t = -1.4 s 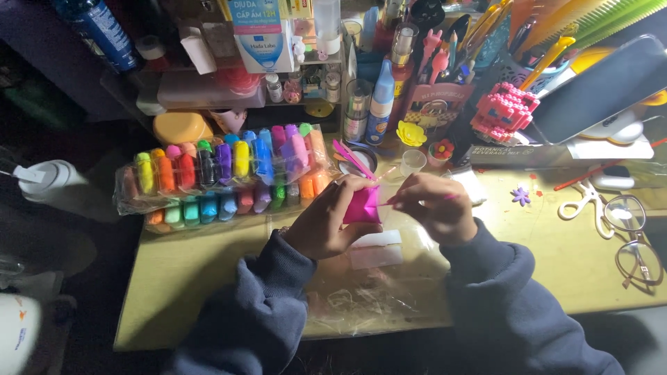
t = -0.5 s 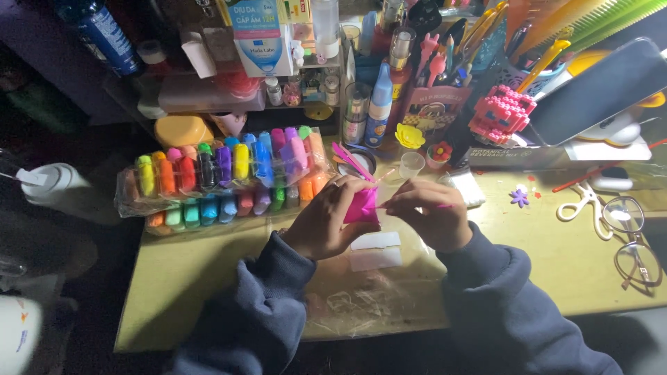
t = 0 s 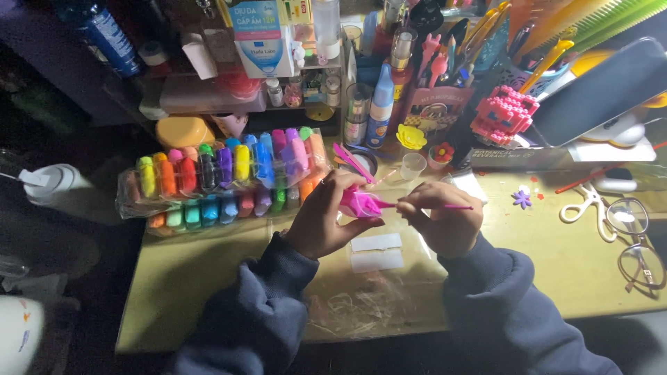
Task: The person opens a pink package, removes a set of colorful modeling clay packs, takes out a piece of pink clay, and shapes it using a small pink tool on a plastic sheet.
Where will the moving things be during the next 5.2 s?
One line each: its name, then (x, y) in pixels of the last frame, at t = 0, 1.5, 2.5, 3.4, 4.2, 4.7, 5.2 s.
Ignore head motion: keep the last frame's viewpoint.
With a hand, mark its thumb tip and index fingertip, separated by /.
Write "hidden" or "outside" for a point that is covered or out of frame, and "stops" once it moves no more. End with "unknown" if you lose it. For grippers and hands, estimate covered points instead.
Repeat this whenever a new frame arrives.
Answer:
thin pink sculpting tool: (425, 206) (421, 214) (415, 228) (424, 197) (408, 191) (413, 191) (425, 189)
left hand: (381, 223)/(365, 182) (382, 226)/(369, 196) (383, 225)/(369, 200) (381, 226)/(371, 182) (376, 235)/(379, 195) (378, 229)/(380, 187) (376, 228)/(376, 183)
right hand: (397, 204)/(402, 204) (394, 201)/(390, 206) (381, 216)/(383, 218) (406, 199)/(401, 202) (394, 198)/(390, 204) (394, 198)/(391, 200) (391, 202)/(387, 202)

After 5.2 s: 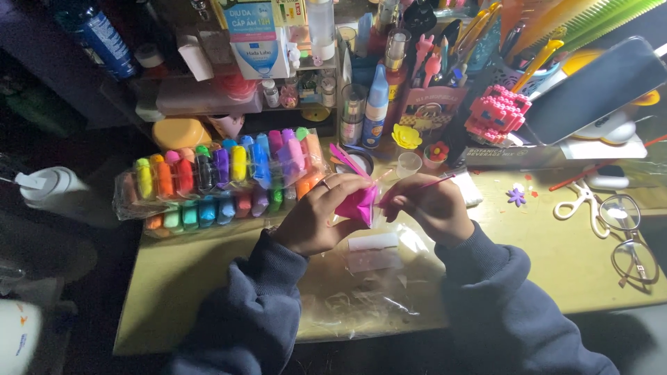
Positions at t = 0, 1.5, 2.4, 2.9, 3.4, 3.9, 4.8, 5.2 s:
magenta clay packet: (356, 205) (364, 197) (366, 193) (370, 195) (363, 198) (364, 202) (364, 206) (366, 212)
thin pink sculpting tool: (420, 187) (401, 179) (401, 182) (407, 181) (430, 180) (425, 192) (411, 182) (405, 184)
left hand: (373, 227)/(373, 182) (371, 214)/(374, 179) (379, 207)/(369, 173) (377, 208)/(374, 179) (378, 214)/(371, 176) (379, 222)/(379, 183) (376, 223)/(376, 191) (378, 224)/(374, 198)
right hand: (387, 201)/(383, 201) (388, 187)/(387, 185) (386, 189)/(382, 192) (393, 188)/(391, 194) (416, 181)/(414, 186) (403, 197)/(406, 194) (393, 188)/(389, 195) (386, 192)/(384, 195)

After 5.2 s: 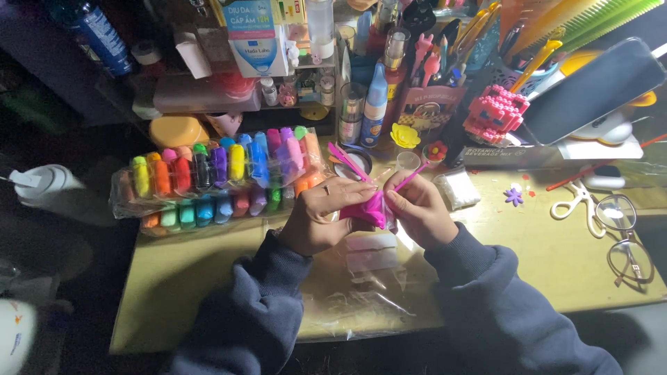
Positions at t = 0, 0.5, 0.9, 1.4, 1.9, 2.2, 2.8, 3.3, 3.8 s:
magenta clay packet: (365, 209) (366, 211) (366, 204) (361, 205) (368, 196) (368, 198) (362, 201) (368, 199) (348, 191)
left hand: (377, 222)/(373, 196) (379, 221)/(373, 198) (376, 214)/(374, 189) (374, 223)/(372, 189) (375, 211)/(371, 178) (371, 210)/(371, 183) (371, 215)/(369, 185) (373, 209)/(372, 183) (357, 202)/(353, 174)
right hand: (384, 190)/(383, 193) (380, 196)/(379, 198) (389, 187)/(387, 191) (389, 194)/(389, 199) (387, 186)/(386, 193) (389, 187)/(386, 194) (387, 189)/(386, 198) (388, 193)/(393, 203) (403, 177)/(402, 182)

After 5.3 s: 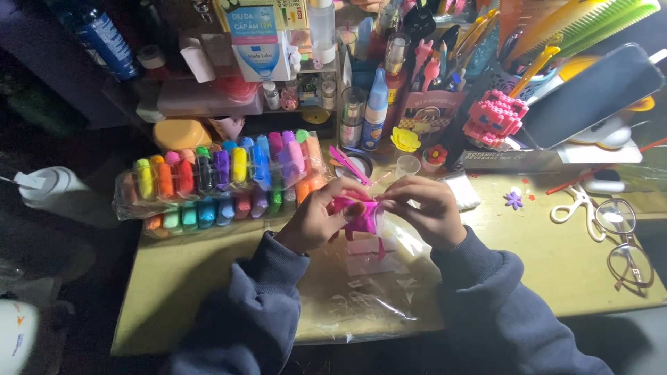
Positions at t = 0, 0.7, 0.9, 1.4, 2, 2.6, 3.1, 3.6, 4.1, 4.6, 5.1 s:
magenta clay packet: (357, 215) (355, 210) (355, 201) (352, 190) (346, 186) (350, 191) (356, 195) (364, 200) (363, 205) (363, 212) (366, 212)
thin pink sculpting tool: (379, 240) (379, 240) (379, 240) (379, 240) (379, 240) (428, 177) (427, 182) (422, 190) (421, 190) (431, 180) (421, 184)
left hand: (364, 206)/(370, 194) (351, 188)/(360, 197) (361, 201)/(366, 187) (367, 205)/(358, 171) (364, 200)/(356, 172) (362, 204)/(358, 179) (370, 211)/(358, 185) (373, 211)/(367, 201) (372, 217)/(375, 212) (373, 222)/(369, 214) (374, 222)/(379, 220)
right hand: (379, 201)/(381, 198) (381, 200)/(385, 196) (386, 193)/(379, 186) (381, 197)/(376, 189) (371, 221)/(384, 214) (435, 177)/(421, 176) (411, 187)/(407, 179) (408, 196)/(405, 191) (408, 200)/(406, 197) (423, 186)/(413, 187) (402, 208)/(400, 195)

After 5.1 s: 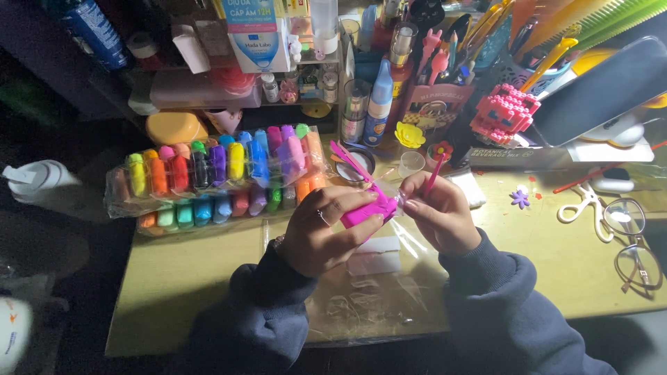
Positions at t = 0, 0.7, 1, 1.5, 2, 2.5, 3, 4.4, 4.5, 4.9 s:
magenta clay packet: (369, 210) (372, 212) (369, 209) (368, 219) (369, 223) (370, 225) (362, 231) (359, 210) (358, 211) (360, 220)
thin pink sculpting tool: (429, 183) (434, 187) (432, 200) (423, 214) (426, 221) (425, 223) (412, 223) (405, 210) (415, 198) (408, 223)
left hand: (378, 223)/(384, 220) (382, 226)/(388, 219) (376, 219)/(378, 213) (379, 221)/(375, 212) (370, 223)/(375, 209) (379, 226)/(375, 215) (380, 237)/(373, 214) (363, 195)/(367, 190) (358, 189)/(369, 191) (360, 194)/(374, 202)
right hand: (406, 206)/(403, 193) (394, 205)/(393, 200) (384, 216)/(388, 208) (377, 221)/(386, 215) (374, 233)/(386, 231) (372, 240)/(380, 238) (384, 223)/(368, 195) (377, 213)/(379, 201) (385, 217)/(388, 197) (386, 205)/(380, 204)

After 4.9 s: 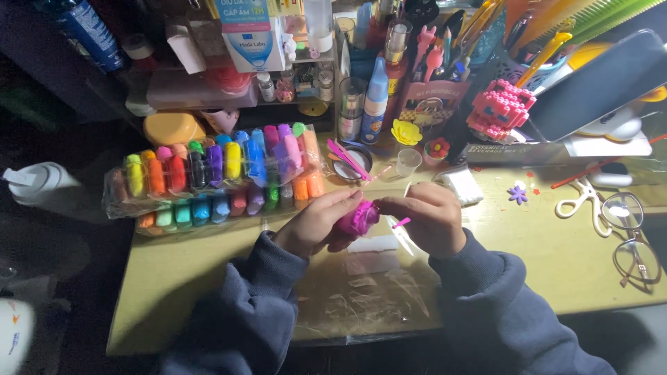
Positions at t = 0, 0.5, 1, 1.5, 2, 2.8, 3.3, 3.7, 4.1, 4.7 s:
magenta clay packet: (356, 219) (349, 213) (348, 193) (347, 193) (347, 200) (352, 200) (352, 199) (356, 203) (359, 206) (365, 206)
thin pink sculpting tool: (402, 222) (394, 203) (400, 171) (374, 221) (374, 221) (374, 221) (374, 221) (374, 221) (374, 221) hidden
left hand: (357, 193)/(371, 200) (348, 188)/(351, 208) (365, 205)/(363, 180) (365, 206)/(359, 178) (370, 213)/(364, 188) (371, 210)/(366, 190) (369, 208)/(368, 189) (370, 210)/(369, 194) (375, 220)/(369, 196) (377, 227)/(376, 199)
right hand: (382, 203)/(375, 203) (380, 200)/(378, 197) (397, 179)/(386, 185) (392, 200)/(383, 186) (375, 212)/(373, 196) (358, 221)/(358, 188) (360, 227)/(356, 193) (365, 232)/(356, 207) (388, 216)/(362, 211) (396, 212)/(386, 216)

